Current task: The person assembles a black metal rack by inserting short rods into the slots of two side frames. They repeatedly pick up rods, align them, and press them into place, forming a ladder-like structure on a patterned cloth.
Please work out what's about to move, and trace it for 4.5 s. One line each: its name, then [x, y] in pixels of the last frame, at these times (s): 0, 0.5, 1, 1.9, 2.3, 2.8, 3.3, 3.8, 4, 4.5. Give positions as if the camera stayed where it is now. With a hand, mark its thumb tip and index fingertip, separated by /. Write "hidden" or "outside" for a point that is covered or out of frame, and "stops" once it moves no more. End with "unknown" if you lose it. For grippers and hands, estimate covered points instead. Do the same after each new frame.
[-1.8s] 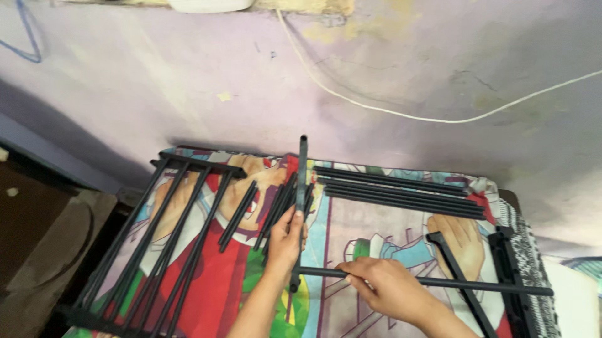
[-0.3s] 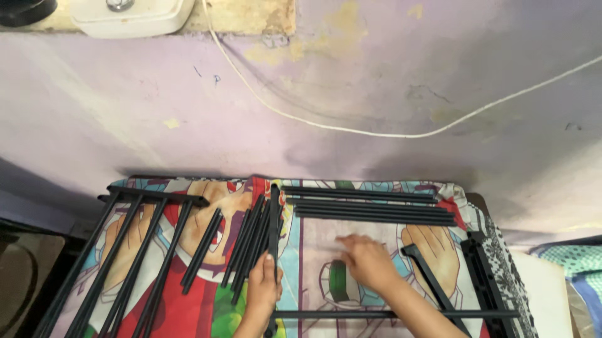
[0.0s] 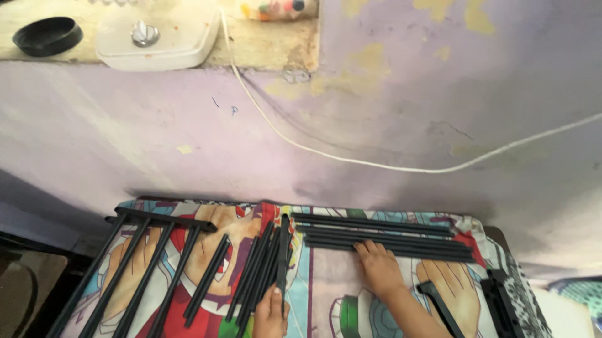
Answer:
black plastic side frame: [281, 284] [284, 282] [290, 289] [285, 299] [284, 297] [286, 294] [288, 299] [281, 312] stops
black metal rod: [388, 253] [385, 274] [400, 299] outside [436, 335] outside outside outside outside outside
black metal rod: [388, 248] [388, 248] [388, 248] [388, 248] [388, 248] [388, 248] [388, 248] [388, 248] [388, 250] [374, 269]
left hand: [277, 292]/[284, 284] [278, 289]/[288, 284] [284, 295]/[296, 289] [281, 299]/[296, 289] [279, 296]/[295, 290] [282, 296]/[296, 288] [290, 292]/[294, 283] [281, 290]/[285, 293] [279, 288]/[289, 293] [282, 287]/[292, 295]
right hand: [361, 263]/[355, 244] [360, 285]/[347, 273] [363, 312]/[348, 299] [361, 335]/[349, 320] [375, 335]/[351, 313] [364, 334]/[351, 316] outside/[349, 327] [362, 265]/[354, 247] [358, 262]/[352, 244] [350, 280]/[342, 270]

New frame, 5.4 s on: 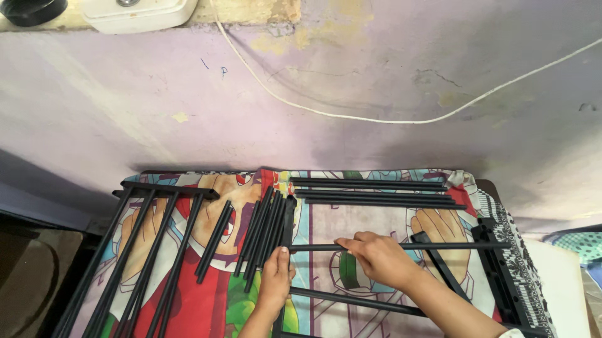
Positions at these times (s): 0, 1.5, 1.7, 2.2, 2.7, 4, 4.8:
black plastic side frame: [284, 269] [274, 223] [275, 222] [282, 234] [278, 255] [223, 270] [220, 258]
black plastic side frame: [444, 270] [444, 270] [444, 270] [444, 270] [444, 270] [446, 269] [443, 292]
black metal rod: [406, 310] hidden hidden hidden hidden [350, 315] [384, 325]
black metal rod: [400, 246] [377, 259] [374, 261] [383, 273] [404, 281] [312, 279] [319, 280]
black metal rod: [386, 204] [384, 203] [385, 213] [376, 221] [398, 217] [299, 241] [313, 243]
left hand: [284, 249]/[292, 253] [281, 239]/[281, 234] [282, 238]/[284, 237] [283, 238]/[289, 241] [282, 242]/[291, 244] [218, 248]/[213, 250] [239, 253]/[224, 238]
right hand: [357, 254]/[337, 240] [345, 213]/[338, 198] [339, 215]/[341, 208] [334, 230]/[329, 221] [342, 232]/[328, 218] [456, 278]/[463, 266] [445, 301]/[453, 276]

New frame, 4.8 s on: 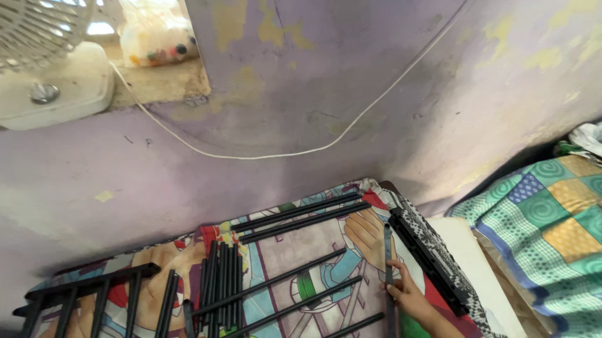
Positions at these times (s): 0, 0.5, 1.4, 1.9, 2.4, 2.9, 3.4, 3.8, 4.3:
black plastic side frame: [189, 322] outside stops
black plastic side frame: [389, 282] [383, 278] [375, 285] [381, 291] [382, 290] [381, 295] stops
black metal rod: [353, 329] hidden hidden hidden outside stops
black metal rod: [287, 311] [292, 295] [292, 295] [292, 295] [292, 295] [283, 301] [282, 306] stops
left hand: [202, 318]/[181, 309] [320, 287]/[313, 264] [335, 258]/[335, 253] [336, 259]/[338, 257] [335, 260]/[339, 256] [351, 277]/[348, 262] [343, 291]/[345, 282] stops
right hand: [389, 287]/[389, 265] [382, 277]/[379, 263] [361, 260]/[355, 253] [363, 264]/[359, 252] [362, 266]/[359, 252] [363, 284]/[364, 256] [368, 294]/[366, 270] stops

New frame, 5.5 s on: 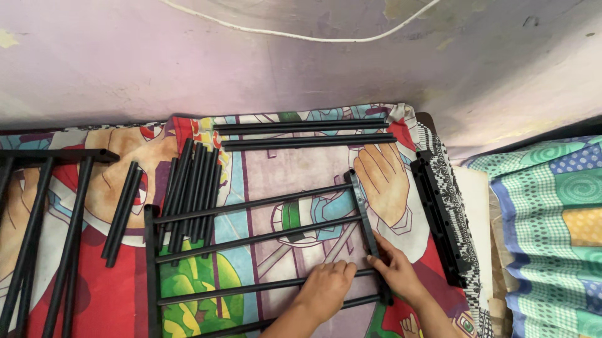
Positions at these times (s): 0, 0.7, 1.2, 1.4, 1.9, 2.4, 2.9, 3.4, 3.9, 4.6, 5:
black metal rod: [266, 286] [257, 272] [258, 272] [258, 272] [256, 272] [253, 270] [252, 271] [254, 272] [255, 271] [246, 274] [246, 274]
left hand: [336, 287]/[348, 275] [329, 265]/[341, 244] [329, 262]/[342, 243] [330, 264]/[342, 244] [329, 266]/[340, 245] [336, 257]/[341, 250] [337, 259]/[342, 252] [337, 260]/[343, 250] [332, 267]/[340, 247] [326, 236]/[336, 222] [327, 236]/[335, 222]
right hand: [368, 259]/[370, 233] [372, 250]/[366, 233] [371, 250]/[365, 234] [369, 250]/[366, 233] [368, 251]/[365, 233] [371, 254]/[365, 237] [372, 253]/[365, 236] [371, 254]/[365, 237] [369, 253]/[366, 236] [354, 228]/[362, 205] [355, 231]/[362, 207]

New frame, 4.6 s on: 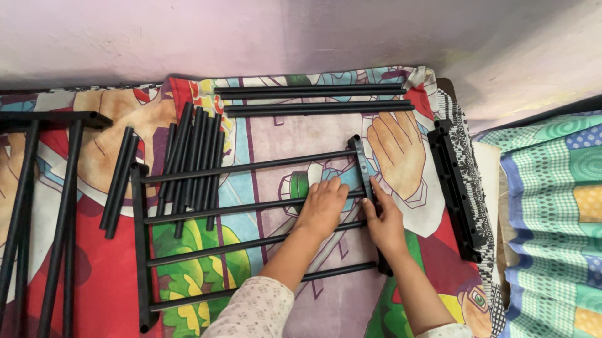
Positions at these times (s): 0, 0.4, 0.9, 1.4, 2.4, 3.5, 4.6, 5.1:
black plastic side frame: [371, 203] [370, 203] [370, 204] [369, 203] [362, 196] stops
black metal rod: [263, 286] [263, 286] [263, 286] [263, 286] [253, 284] [251, 288] [274, 271] [278, 271]
left hand: [334, 208]/[345, 195] [335, 208]/[344, 194] [338, 212]/[346, 189] [338, 206]/[344, 187] [355, 268]/[355, 256] [353, 267]/[356, 258] [133, 284]/[143, 270] [132, 284]/[156, 281]
right hand: [364, 201]/[373, 178] [365, 204]/[373, 179] [365, 205]/[374, 180] [364, 203]/[371, 181] [371, 273]/[372, 227] [367, 273]/[368, 228] [246, 288]/[230, 277] [253, 289]/[234, 277]

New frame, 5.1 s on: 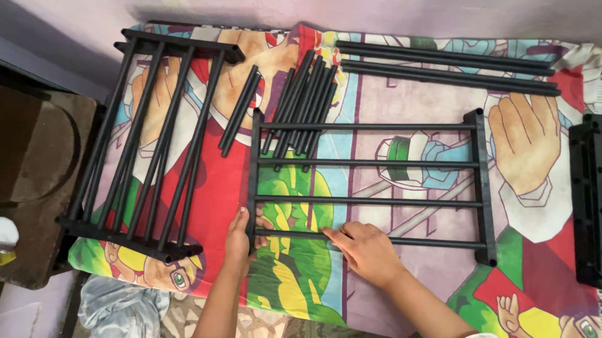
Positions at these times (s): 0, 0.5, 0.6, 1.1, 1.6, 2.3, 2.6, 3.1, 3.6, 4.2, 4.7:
black plastic side frame: [254, 180] [253, 177] [253, 178] [252, 179] [253, 180] [255, 180] [258, 180] [256, 177] [256, 176] [269, 181] [304, 167]
black plastic side frame: [483, 184] [483, 184] [483, 184] [483, 184] [483, 184] [483, 184] [483, 184] [501, 190] [498, 195] [510, 207] [549, 224]
black metal rod: [367, 238] [367, 239] [368, 240] [368, 241] [369, 242] [370, 241] [370, 243] [357, 242] [356, 245] [369, 255] [398, 254]
black metal rod: [367, 201] [367, 201] [367, 201] [367, 201] [367, 201] [367, 201] [367, 201] [361, 201] [365, 200] [379, 205] [424, 209]
black metal rod: [367, 162] [367, 162] [367, 162] [367, 162] [367, 162] [367, 162] [367, 162] [362, 161] [367, 161] [381, 167] [432, 169]
black metal rod: [367, 127] [367, 127] [367, 127] [367, 127] [367, 127] [367, 127] [367, 127] [363, 121] [365, 119] [382, 130] [435, 128]
left hand: [242, 208]/[259, 213] [241, 204]/[259, 216] [241, 205]/[260, 217] [241, 205]/[260, 218] [241, 205]/[261, 218] [242, 205]/[262, 219] [248, 205]/[267, 216] [253, 183]/[254, 178] [259, 181]/[259, 173] [272, 187]/[269, 176] [306, 173]/[302, 160]
right hand: [339, 247]/[325, 230] [343, 249]/[324, 230] [342, 249]/[324, 231] [342, 251]/[322, 232] [342, 253]/[322, 233] [342, 251]/[322, 234] [340, 249]/[326, 230] [494, 180]/[511, 158] [492, 187]/[504, 164] [504, 198]/[513, 177] [543, 211]/[556, 192]

